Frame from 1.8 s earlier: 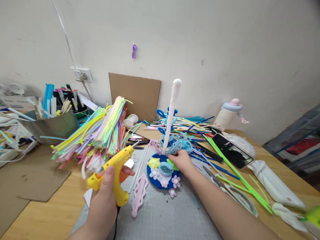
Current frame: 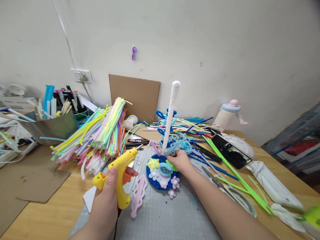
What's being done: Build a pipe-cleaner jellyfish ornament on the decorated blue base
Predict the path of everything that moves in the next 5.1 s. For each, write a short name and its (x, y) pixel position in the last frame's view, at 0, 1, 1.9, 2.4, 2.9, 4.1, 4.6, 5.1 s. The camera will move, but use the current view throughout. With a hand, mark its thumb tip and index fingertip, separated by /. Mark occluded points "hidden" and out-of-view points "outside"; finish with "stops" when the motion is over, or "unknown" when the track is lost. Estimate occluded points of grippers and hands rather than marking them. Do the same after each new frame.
yellow hot glue gun: (118, 168) (119, 168) (119, 169) (108, 167) (104, 166) (121, 166) (129, 169) (130, 169)
pink wavy pipe-cleaner piece: (138, 195) (138, 195) (138, 195) (138, 195) (141, 194) (149, 187) (153, 204) (153, 203)
left hand: (117, 165)/(130, 165) (117, 166)/(130, 165) (116, 166)/(128, 165) (103, 163)/(120, 162) (99, 163)/(117, 161) (141, 181)/(134, 165) (149, 189)/(142, 179) (150, 192)/(143, 186)
right hand: (167, 156)/(165, 154) (167, 156)/(166, 155) (167, 157)/(165, 154) (170, 165)/(175, 172) (145, 221)/(143, 219) (153, 198)/(153, 196) (179, 178)/(178, 184) (161, 193)/(159, 180)

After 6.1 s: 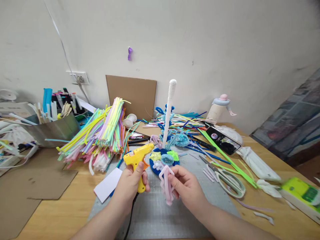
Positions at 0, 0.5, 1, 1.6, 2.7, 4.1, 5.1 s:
yellow hot glue gun: (138, 158) (139, 155) (131, 152) (133, 152) (128, 153) (133, 156) (138, 157)
pink wavy pipe-cleaner piece: (167, 183) (162, 192) (157, 182) (158, 186) (155, 176) (160, 177) (162, 181)
left hand: (146, 160)/(146, 165) (159, 176)/(148, 166) (151, 168)/(140, 158) (153, 171)/(142, 159) (150, 164)/(140, 160) (153, 170)/(142, 163) (159, 179)/(150, 167)
right hand: (168, 174)/(168, 181) (159, 186)/(162, 189) (192, 156)/(189, 153) (164, 179)/(166, 184) (157, 181)/(163, 188) (157, 181)/(160, 180) (163, 177)/(161, 177)

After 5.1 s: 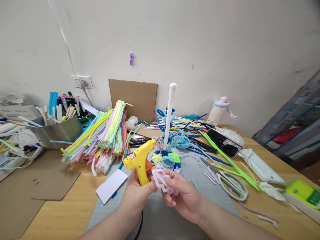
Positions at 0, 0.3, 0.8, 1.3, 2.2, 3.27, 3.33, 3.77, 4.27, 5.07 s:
yellow hot glue gun: (139, 157) (138, 156) (138, 157) (139, 158) (132, 154) (127, 153) (128, 153) (141, 157) (143, 159) (134, 151)
pink wavy pipe-cleaner piece: (163, 181) (159, 178) (158, 178) (158, 177) (157, 177) (156, 176) (157, 177) (164, 183) (164, 182) (190, 142)
left hand: (160, 179)/(151, 168) (159, 177)/(151, 167) (160, 177)/(150, 167) (161, 177)/(150, 168) (154, 171)/(146, 164) (148, 164)/(140, 160) (149, 165)/(141, 161) (159, 176)/(149, 165) (161, 178)/(150, 168) (141, 157)/(146, 159)
right hand: (164, 178)/(163, 178) (166, 180)/(167, 174) (165, 185)/(163, 182) (165, 184)/(164, 186) (171, 180)/(169, 178) (162, 185)/(166, 188) (162, 186)/(164, 187) (163, 180)/(167, 185) (163, 180)/(166, 185) (184, 153)/(183, 152)

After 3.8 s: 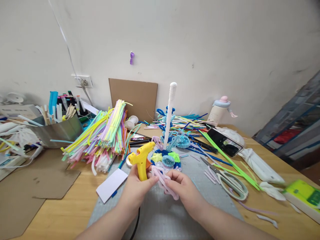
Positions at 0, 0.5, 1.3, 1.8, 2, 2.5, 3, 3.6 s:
yellow hot glue gun: (141, 157) (143, 158) (134, 150) (152, 158) (154, 159) (152, 167) (154, 167) (152, 169)
pink wavy pipe-cleaner piece: (164, 182) (164, 181) (190, 141) (187, 147) (187, 147) (190, 150) (192, 152) (191, 153)
left hand: (159, 175)/(149, 165) (161, 177)/(150, 167) (141, 156)/(146, 159) (155, 164)/(159, 169) (153, 165)/(158, 168) (148, 173)/(152, 174) (154, 175)/(156, 182) (152, 179)/(155, 185)
right hand: (163, 179)/(167, 185) (163, 179)/(166, 184) (185, 152)/(183, 152) (182, 156)/(182, 156) (182, 155)/(182, 156) (185, 157)/(184, 156) (185, 161)/(183, 159) (184, 160)/(183, 159)

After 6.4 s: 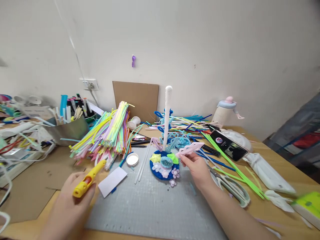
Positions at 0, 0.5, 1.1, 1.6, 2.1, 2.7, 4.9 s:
yellow hot glue gun: (89, 180) (53, 181) (56, 182) stops
pink wavy pipe-cleaner piece: (190, 149) (190, 150) (181, 146) (164, 140) (157, 146) stops
left hand: (94, 185)/(92, 180) (48, 192)/(50, 195) (117, 172)/(118, 163) (166, 148)/(165, 149) (163, 149)/(163, 148) (162, 151)/(162, 150) (161, 151)/(163, 150)
right hand: (179, 155)/(179, 155) (179, 156)/(180, 155) (173, 153)/(172, 152) (166, 149)/(167, 152) (174, 149)/(171, 151) (175, 151)/(172, 151) unknown

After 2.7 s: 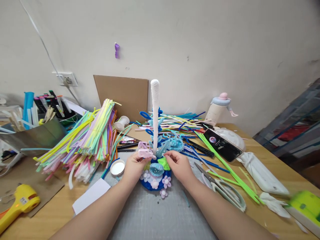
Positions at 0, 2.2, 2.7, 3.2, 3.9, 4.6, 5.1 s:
pink wavy pipe-cleaner piece: (146, 154) (147, 154) (150, 155) (149, 154) (149, 153) (151, 152) (152, 151)

